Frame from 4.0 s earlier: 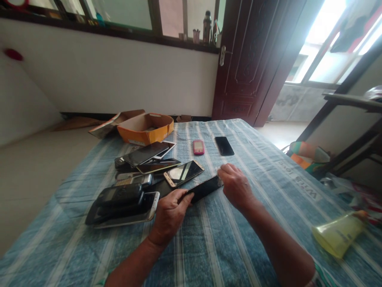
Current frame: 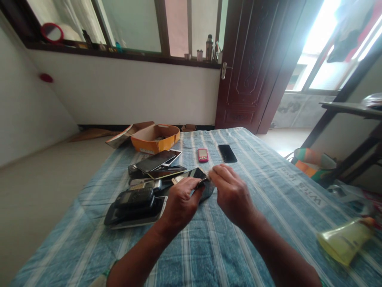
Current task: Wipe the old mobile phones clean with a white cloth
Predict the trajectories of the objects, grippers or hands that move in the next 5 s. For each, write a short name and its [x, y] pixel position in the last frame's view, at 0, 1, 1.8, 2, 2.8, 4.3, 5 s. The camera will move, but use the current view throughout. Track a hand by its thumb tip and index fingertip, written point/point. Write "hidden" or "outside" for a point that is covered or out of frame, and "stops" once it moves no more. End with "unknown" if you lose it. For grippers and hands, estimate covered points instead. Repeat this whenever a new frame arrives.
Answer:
black smartphone: [205, 189] [205, 185] [198, 200] [198, 202] [201, 198] [200, 201] [199, 202]
small white cloth: [209, 177] [219, 177] [204, 195] [201, 199] [213, 190] [216, 184] [211, 185]
left hand: [203, 186]/[206, 188] [203, 184]/[206, 181] [192, 203]/[196, 202] [190, 205]/[195, 202] [190, 202]/[194, 200] [196, 211]/[199, 208] [194, 210]/[198, 207]
right hand: [215, 178]/[205, 181] [218, 177]/[212, 175] [200, 197]/[199, 204] [206, 195]/[204, 203] [220, 187]/[215, 196] [221, 182]/[212, 181] [218, 184]/[206, 187]

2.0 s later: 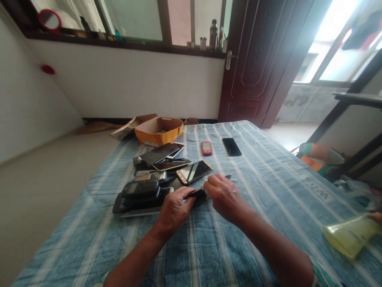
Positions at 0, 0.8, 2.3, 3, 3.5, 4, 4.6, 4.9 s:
black smartphone: [202, 193] [206, 189] [205, 192] [204, 193] [206, 192] [206, 190] [210, 185] [210, 182]
small white cloth: [205, 191] [218, 182] [221, 176] [215, 177] [214, 175] [215, 174] [222, 170] [207, 174]
left hand: [195, 195]/[200, 193] [195, 192]/[199, 191] [201, 201]/[204, 199] [199, 200]/[203, 197] [200, 200]/[203, 198] [200, 200]/[203, 197] [202, 192]/[205, 190] [204, 184]/[207, 186]
right hand: [211, 187]/[209, 194] [225, 179]/[220, 187] [226, 174]/[216, 173] [222, 176]/[211, 179] [221, 175]/[211, 177] [223, 173]/[213, 177] [227, 170]/[217, 169] [219, 176]/[208, 175]

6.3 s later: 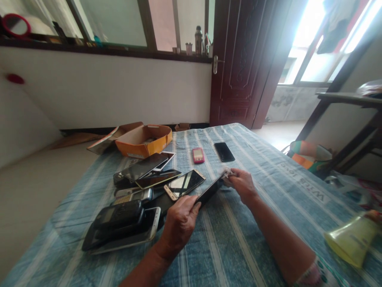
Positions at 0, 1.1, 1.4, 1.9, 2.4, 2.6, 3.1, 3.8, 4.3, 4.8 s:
black smartphone: [209, 192] [209, 193] [205, 197] [205, 197] [207, 195] [209, 192] [213, 187] [222, 177] [224, 174] [225, 185]
small white cloth: [227, 175] [222, 174] [201, 190] [203, 188] [216, 182] [223, 174] [226, 174] [227, 178] [232, 168] [233, 164]
left hand: [199, 202]/[201, 199] [198, 202]/[200, 199] [198, 201]/[201, 200] [198, 201]/[200, 199] [198, 201]/[202, 199] [200, 202]/[202, 200] [205, 194]/[206, 198] [219, 181]/[215, 186] [223, 176]/[220, 182] [225, 181]/[226, 181]
right hand: [227, 176]/[224, 178] [227, 176]/[217, 174] [212, 189]/[201, 189] [214, 188]/[204, 189] [222, 182]/[211, 180] [227, 177]/[219, 173] [227, 174]/[223, 175] [229, 178]/[228, 181] [233, 171]/[228, 169] [240, 169]/[233, 171]

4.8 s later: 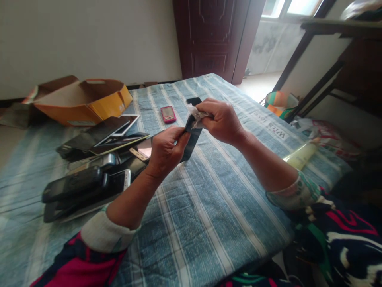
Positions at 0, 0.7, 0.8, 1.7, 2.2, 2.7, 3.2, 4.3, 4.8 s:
black smartphone: [191, 139] [186, 147] [186, 145] [177, 145] [176, 138] [176, 149] [174, 156] [177, 153] [179, 151]
small white cloth: [196, 115] [193, 124] [196, 122] [193, 149] [195, 138] [192, 141] [181, 143] [189, 140] [166, 152]
left hand: [189, 135]/[192, 135] [184, 134]/[187, 130] [184, 134]/[186, 130] [167, 144]/[170, 142] [168, 146]/[168, 144] [168, 157]/[171, 152] [166, 161]/[170, 161] stops
right hand: [205, 119]/[197, 122] [200, 124]/[189, 127] [202, 123]/[193, 127] [192, 150]/[191, 150] [192, 139]/[197, 142] [197, 135]/[194, 142] [189, 141]/[187, 148] [195, 140]/[192, 146] [172, 153]/[173, 161]

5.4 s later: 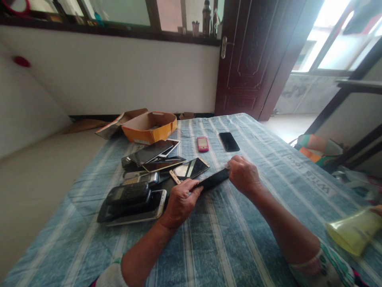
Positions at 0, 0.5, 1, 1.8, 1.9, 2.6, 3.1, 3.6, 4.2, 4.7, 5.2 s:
black smartphone: [213, 181] [215, 178] [209, 183] [211, 180] [212, 179] [208, 183] [207, 188] [210, 188] [212, 183] [212, 180] [211, 185]
small white cloth: [228, 167] [198, 179] [217, 171] [223, 165] [228, 163] [221, 167] [217, 172] [216, 171] [200, 184] [199, 194] [222, 172]
left hand: [201, 187]/[203, 188] [200, 186]/[200, 192] [201, 186]/[202, 187] [201, 185]/[202, 187] [202, 185]/[203, 188] [198, 188]/[195, 197] [198, 195]/[195, 198] [206, 208]/[198, 192] [205, 202]/[197, 178] [201, 201]/[195, 178] [205, 205]/[197, 178]
right hand: [234, 167]/[230, 173] [205, 182]/[203, 189] [224, 173]/[220, 179] [230, 167]/[225, 170] [235, 164]/[228, 166] [229, 170]/[219, 164] [226, 174]/[214, 171] [223, 175]/[215, 174] [208, 189]/[201, 193] [207, 201]/[198, 202] [233, 180]/[221, 176]

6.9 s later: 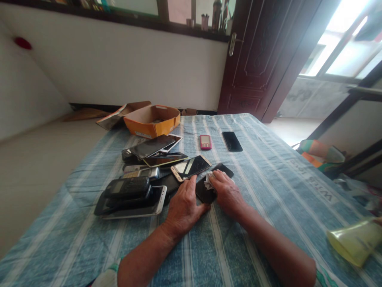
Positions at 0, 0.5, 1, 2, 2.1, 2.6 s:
small white cloth: [209, 180] [210, 184] [203, 192] [217, 178] [223, 171] [244, 166]
right hand: [217, 187]/[206, 182] [219, 190]/[208, 185] [211, 200]/[200, 194] [227, 185]/[214, 178] [233, 179]/[221, 172] [248, 169]/[240, 160]

